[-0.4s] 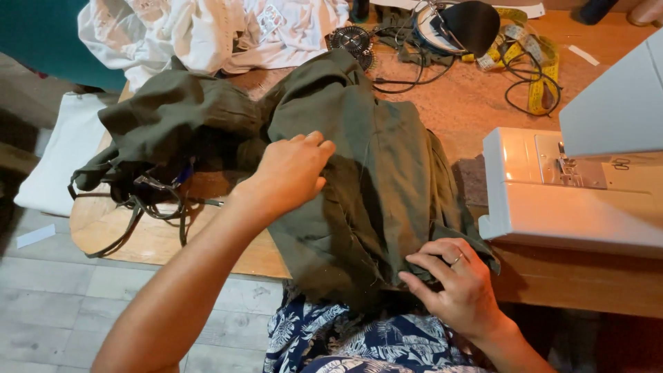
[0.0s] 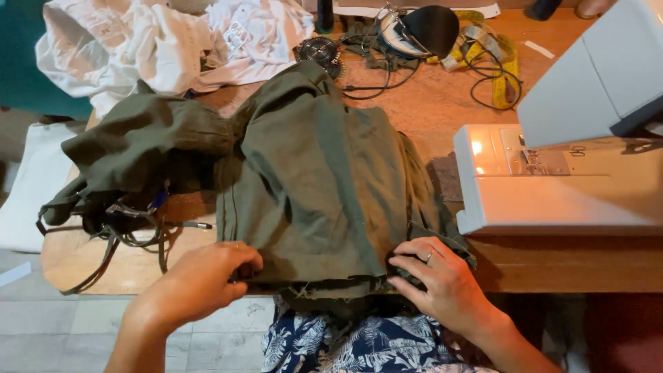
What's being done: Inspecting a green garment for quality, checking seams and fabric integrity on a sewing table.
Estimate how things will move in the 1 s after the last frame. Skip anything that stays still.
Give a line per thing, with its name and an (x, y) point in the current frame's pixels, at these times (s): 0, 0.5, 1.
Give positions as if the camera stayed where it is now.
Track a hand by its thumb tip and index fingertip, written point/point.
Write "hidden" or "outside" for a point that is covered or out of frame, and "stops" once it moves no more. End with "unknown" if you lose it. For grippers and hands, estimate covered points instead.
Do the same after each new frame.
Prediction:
olive green garment: (306, 184) (296, 188) (287, 191)
left hand: (246, 290)/(257, 272) (324, 267)/(301, 263) (298, 245)/(292, 256)
right hand: (388, 276)/(393, 260) (389, 297)/(391, 279) (358, 305)/(362, 283)

